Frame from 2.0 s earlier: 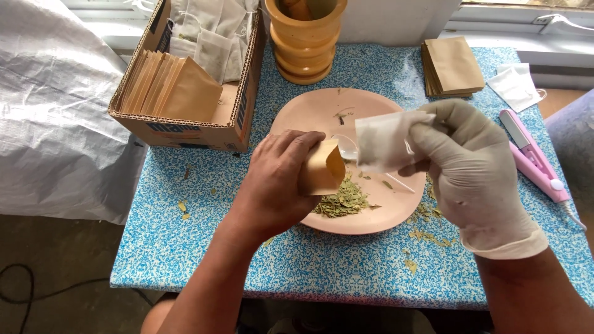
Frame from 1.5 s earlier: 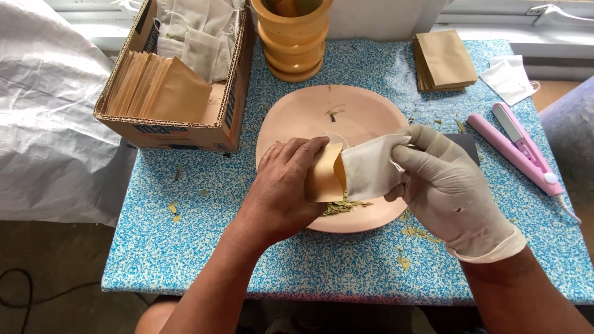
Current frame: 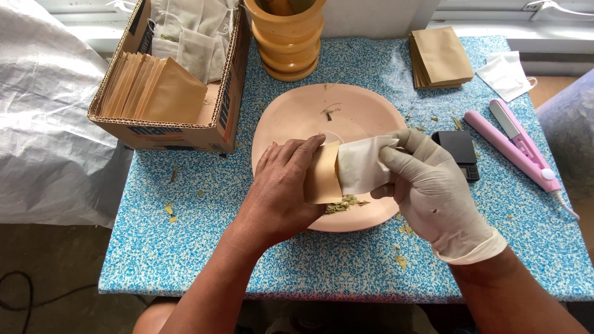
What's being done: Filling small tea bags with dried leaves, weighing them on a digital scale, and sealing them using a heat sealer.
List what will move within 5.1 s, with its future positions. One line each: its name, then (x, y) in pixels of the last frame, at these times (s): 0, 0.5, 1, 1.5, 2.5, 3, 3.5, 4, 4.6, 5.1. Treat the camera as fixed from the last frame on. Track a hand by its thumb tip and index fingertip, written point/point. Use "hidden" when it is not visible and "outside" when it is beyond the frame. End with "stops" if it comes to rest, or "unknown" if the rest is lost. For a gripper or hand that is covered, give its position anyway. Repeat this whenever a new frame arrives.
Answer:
brown kraft paper pouch: (322, 174) (323, 173) (326, 176) (329, 178) (331, 179) (332, 180) (332, 180) (333, 180) (333, 181) (336, 185)
filled white tea bag: (363, 165) (358, 169) (355, 172) (355, 173) (356, 178) (357, 182) (355, 185) (355, 188) (354, 192) hidden
left hand: (328, 207)/(324, 140) (321, 202)/(318, 138) (322, 202)/(318, 134) (327, 205)/(320, 138) (329, 205)/(324, 139) (332, 203)/(326, 139) (331, 205)/(326, 141) (331, 205)/(326, 140) (331, 205)/(329, 140) (328, 214)/(336, 144)
right hand: (384, 152)/(386, 148) (371, 161)/(372, 158) (365, 165)/(364, 162) (363, 166)/(359, 151) (353, 165)/(356, 155) (350, 168)/(351, 159) (350, 170)/(355, 158) (350, 171)/(353, 157) (350, 179)/(349, 159) (353, 188)/(340, 163)

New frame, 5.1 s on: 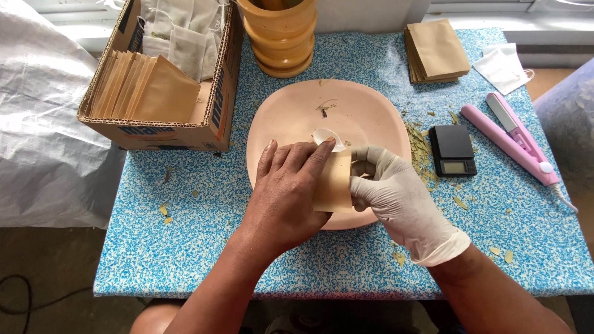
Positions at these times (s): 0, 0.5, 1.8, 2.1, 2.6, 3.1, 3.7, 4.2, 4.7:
brown kraft paper pouch: (332, 183) (337, 188) (329, 210) (332, 223) (330, 229) (330, 213) stops
left hand: (324, 212)/(331, 142) (337, 212)/(338, 146) (333, 237)/(366, 177) (320, 248)/(371, 199) (319, 248)/(358, 220) (326, 233)/(359, 182) (317, 229)/(359, 191) (312, 232)/(360, 186) (307, 233)/(358, 184)
right hand: (349, 186)/(335, 161) (338, 195)/(325, 171) (331, 208)/(341, 215) (326, 224)/(339, 220) (344, 213)/(337, 201) (345, 206)/(333, 187) (335, 217)/(321, 178) (335, 219)/(322, 176) (325, 217)/(314, 201)

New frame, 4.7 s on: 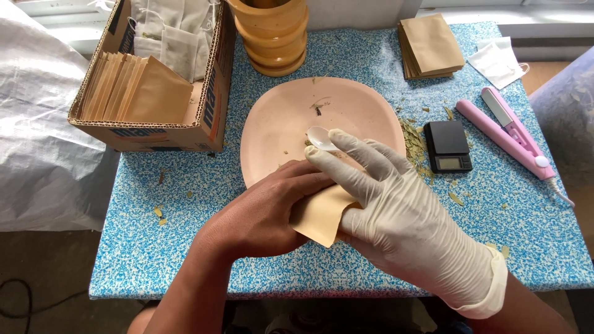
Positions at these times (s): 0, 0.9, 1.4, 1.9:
brown kraft paper pouch: (319, 213) (319, 206) (317, 176) (327, 159)
left hand: (302, 233)/(352, 182) (303, 225)/(340, 165) (309, 210)/(318, 126) (338, 190)/(300, 107)
right hand: (319, 217)/(307, 201) (329, 210)/(347, 207) (364, 184)/(362, 142) (361, 168)/(373, 117)

